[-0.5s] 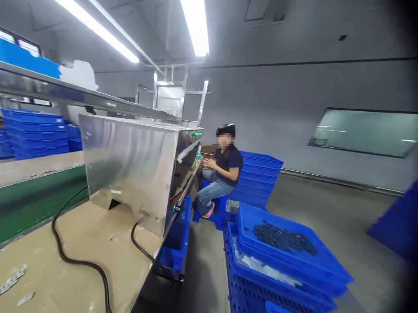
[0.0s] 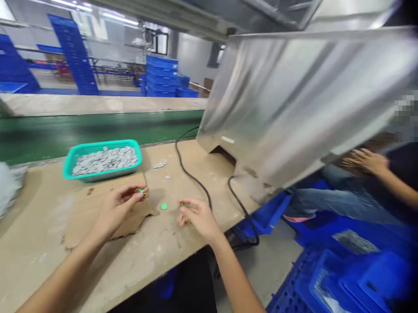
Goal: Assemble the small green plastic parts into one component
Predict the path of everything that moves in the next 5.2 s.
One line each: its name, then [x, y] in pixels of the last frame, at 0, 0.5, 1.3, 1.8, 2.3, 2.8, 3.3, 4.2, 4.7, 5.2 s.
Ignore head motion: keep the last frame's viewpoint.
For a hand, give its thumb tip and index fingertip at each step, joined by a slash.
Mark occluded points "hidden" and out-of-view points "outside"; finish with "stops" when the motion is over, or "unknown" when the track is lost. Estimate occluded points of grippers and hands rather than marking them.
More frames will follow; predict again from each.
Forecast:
small green plastic figure: hidden hidden hidden hidden hidden hidden hidden hidden [179, 213] [168, 219]
small green plastic figure: [141, 190] [151, 198] hidden hidden hidden hidden hidden hidden [163, 211] hidden
left hand: [144, 191]/[144, 186] [151, 203]/[152, 200] [163, 207]/[162, 209] [163, 209]/[161, 211] [162, 211]/[159, 212] [163, 210]/[162, 212] [165, 211]/[163, 213] [162, 217]/[164, 221] [166, 214]/[167, 213] [161, 214]/[160, 198]
right hand: [180, 207]/[175, 201] [164, 204]/[161, 200] [173, 205]/[171, 203] [174, 203]/[172, 202] [173, 205]/[171, 203] [173, 206]/[170, 204] [172, 206]/[169, 206] [176, 219]/[173, 216] [178, 215]/[176, 208] [168, 219]/[164, 211]

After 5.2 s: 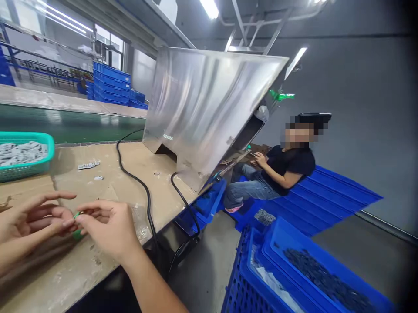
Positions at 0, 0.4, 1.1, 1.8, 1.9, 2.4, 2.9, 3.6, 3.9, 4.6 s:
round green plastic base: [77, 234] [77, 234] [80, 227] [78, 228] [77, 228] [76, 229] [71, 231] [67, 233] [68, 231] [64, 232]
small green plastic figure: [76, 217] [67, 203] [73, 220] [67, 224] [66, 224] [67, 223] [64, 226] [64, 224] stops
left hand: [69, 215]/[71, 195] [44, 228]/[61, 197] [70, 230]/[82, 205] [71, 230]/[81, 199] [71, 230]/[80, 201] [65, 229]/[76, 211] [63, 230]/[71, 213] [57, 233]/[72, 213] [61, 233]/[76, 218] [36, 227]/[53, 213]
right hand: [74, 215]/[71, 207] [74, 203]/[78, 198] [76, 218]/[79, 211] [76, 220]/[71, 216] [76, 220]/[69, 218] [77, 218]/[68, 218] [78, 220]/[62, 222] [77, 221]/[64, 218] [80, 221]/[69, 220] [95, 210]/[88, 198]

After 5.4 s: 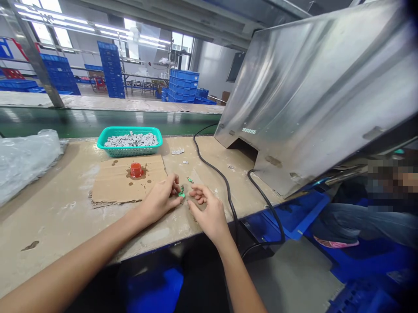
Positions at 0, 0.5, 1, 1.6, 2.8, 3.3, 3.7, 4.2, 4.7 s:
round green plastic base: [182, 195] [187, 188] [182, 187] [167, 178] [174, 179] [174, 182] [175, 184] [176, 185] [178, 191]
small green plastic figure: [182, 189] [182, 182] [177, 176] hidden [183, 182] [183, 184] [182, 184] [181, 184] [186, 187]
left hand: [181, 198]/[180, 188] [186, 188]/[172, 177] [183, 187]/[175, 180] [170, 181]/[173, 175] [176, 183]/[180, 176] [177, 185]/[181, 177] [178, 187]/[179, 179] [176, 186]/[181, 180] [179, 184]/[182, 194]
right hand: [191, 201]/[191, 189] [186, 193]/[187, 188] [181, 192]/[183, 185] unknown

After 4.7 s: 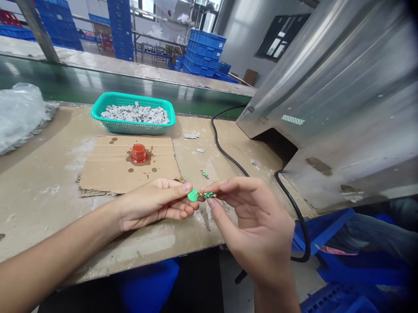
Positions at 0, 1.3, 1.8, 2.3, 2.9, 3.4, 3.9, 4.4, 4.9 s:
round green plastic base: [193, 196] hidden hidden [169, 182] [168, 189] [170, 196] [172, 195] [175, 179] [165, 189]
small green plastic figure: [208, 195] hidden hidden hidden [184, 180] [186, 185] [187, 179] [191, 166] [193, 200]

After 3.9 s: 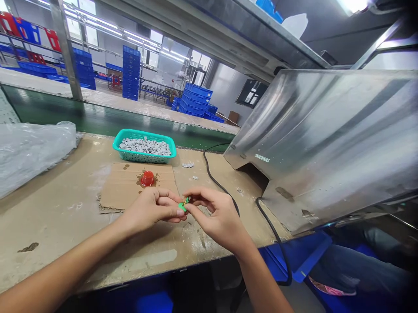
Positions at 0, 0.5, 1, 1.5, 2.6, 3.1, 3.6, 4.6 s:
round green plastic base: [182, 208] [186, 197] [176, 204] [181, 226] hidden [190, 227] [190, 227] hidden
small green plastic figure: [187, 200] [190, 190] [191, 218] hidden [232, 223] [227, 215] [223, 208] [154, 166]
left hand: [187, 212]/[184, 204] [190, 200]/[187, 194] [182, 201]/[177, 199] [176, 226]/[185, 228] [239, 233]/[245, 219] [201, 199]/[209, 198] [221, 206]/[221, 205] [186, 236]/[182, 238]
right hand: [189, 204]/[183, 200] [203, 191]/[203, 173] [207, 216]/[201, 206] [203, 212]/[201, 210] [225, 212]/[225, 203] [224, 209]/[222, 206] [221, 210]/[223, 205] [155, 164]/[152, 162]

